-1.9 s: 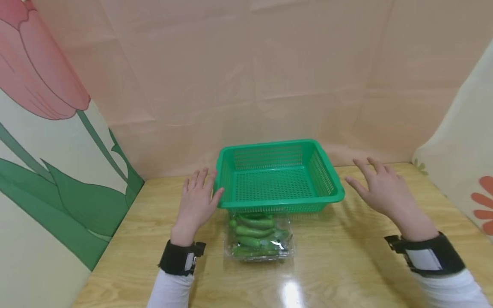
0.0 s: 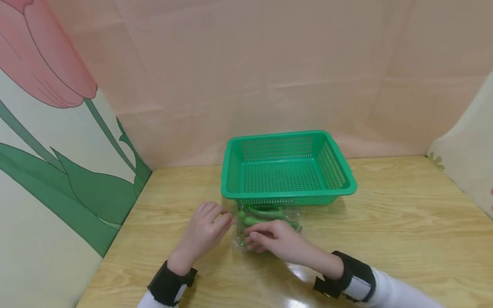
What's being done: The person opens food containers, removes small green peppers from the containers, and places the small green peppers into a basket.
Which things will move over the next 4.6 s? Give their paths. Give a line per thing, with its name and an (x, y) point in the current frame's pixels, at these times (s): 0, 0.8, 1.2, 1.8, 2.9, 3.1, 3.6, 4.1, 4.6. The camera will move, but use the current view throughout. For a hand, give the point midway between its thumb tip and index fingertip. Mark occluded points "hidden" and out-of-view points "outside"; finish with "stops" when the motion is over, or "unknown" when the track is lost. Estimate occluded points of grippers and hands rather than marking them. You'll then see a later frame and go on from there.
left hand: (246, 220) (249, 241) (250, 245) (252, 246) (251, 245) (252, 244) (250, 241) (252, 243) (255, 245)
right hand: (260, 235) (250, 256) (254, 252) (257, 249) stops

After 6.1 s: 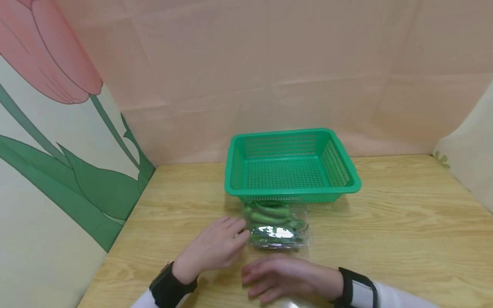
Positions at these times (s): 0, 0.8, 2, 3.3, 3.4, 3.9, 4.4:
left hand: (259, 240) (304, 237) (329, 242) (329, 235) (330, 235) (329, 241) (318, 235)
right hand: (262, 270) (319, 265) (328, 242) (326, 242) (326, 241) (326, 242) (331, 242)

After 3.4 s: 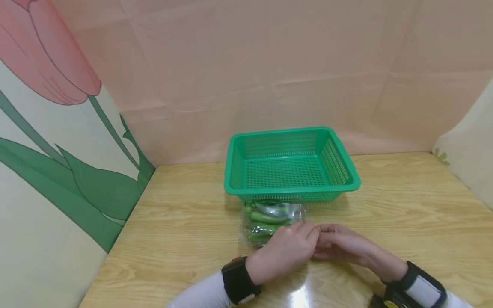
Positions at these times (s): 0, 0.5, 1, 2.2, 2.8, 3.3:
clear plastic clamshell container: (274, 223) (275, 223) (277, 223) (303, 235) (304, 243) (300, 247)
small green pepper: hidden hidden hidden hidden (311, 258) (321, 262)
left hand: (330, 233) (329, 239) (318, 233) (318, 225) (307, 208) (280, 201)
right hand: (326, 240) (326, 240) (330, 240) (352, 234) (358, 233) (356, 227)

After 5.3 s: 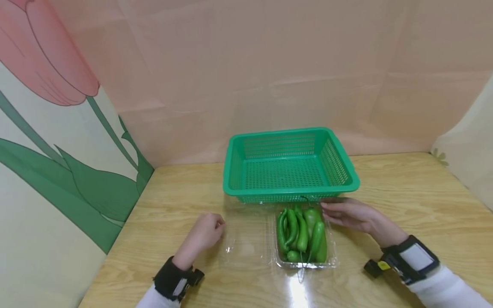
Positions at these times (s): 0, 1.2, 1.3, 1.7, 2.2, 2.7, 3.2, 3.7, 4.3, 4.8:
left hand: (238, 227) (241, 229) (241, 229) (257, 229) (284, 253) (289, 258) stops
right hand: (336, 204) (336, 204) (336, 205) (340, 206) (344, 209) (344, 211) (331, 217) (326, 237) stops

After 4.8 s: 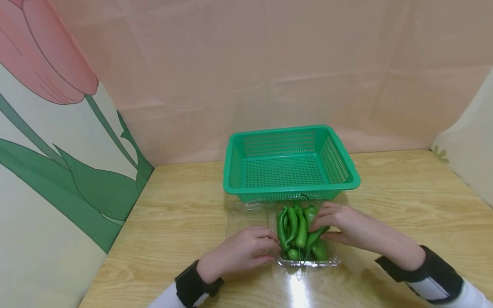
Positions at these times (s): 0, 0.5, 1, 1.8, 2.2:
small green pepper: (314, 237) (316, 233) (315, 223) (300, 192) (292, 175)
right hand: (329, 237) (331, 233) (331, 225) (316, 198) (308, 181)

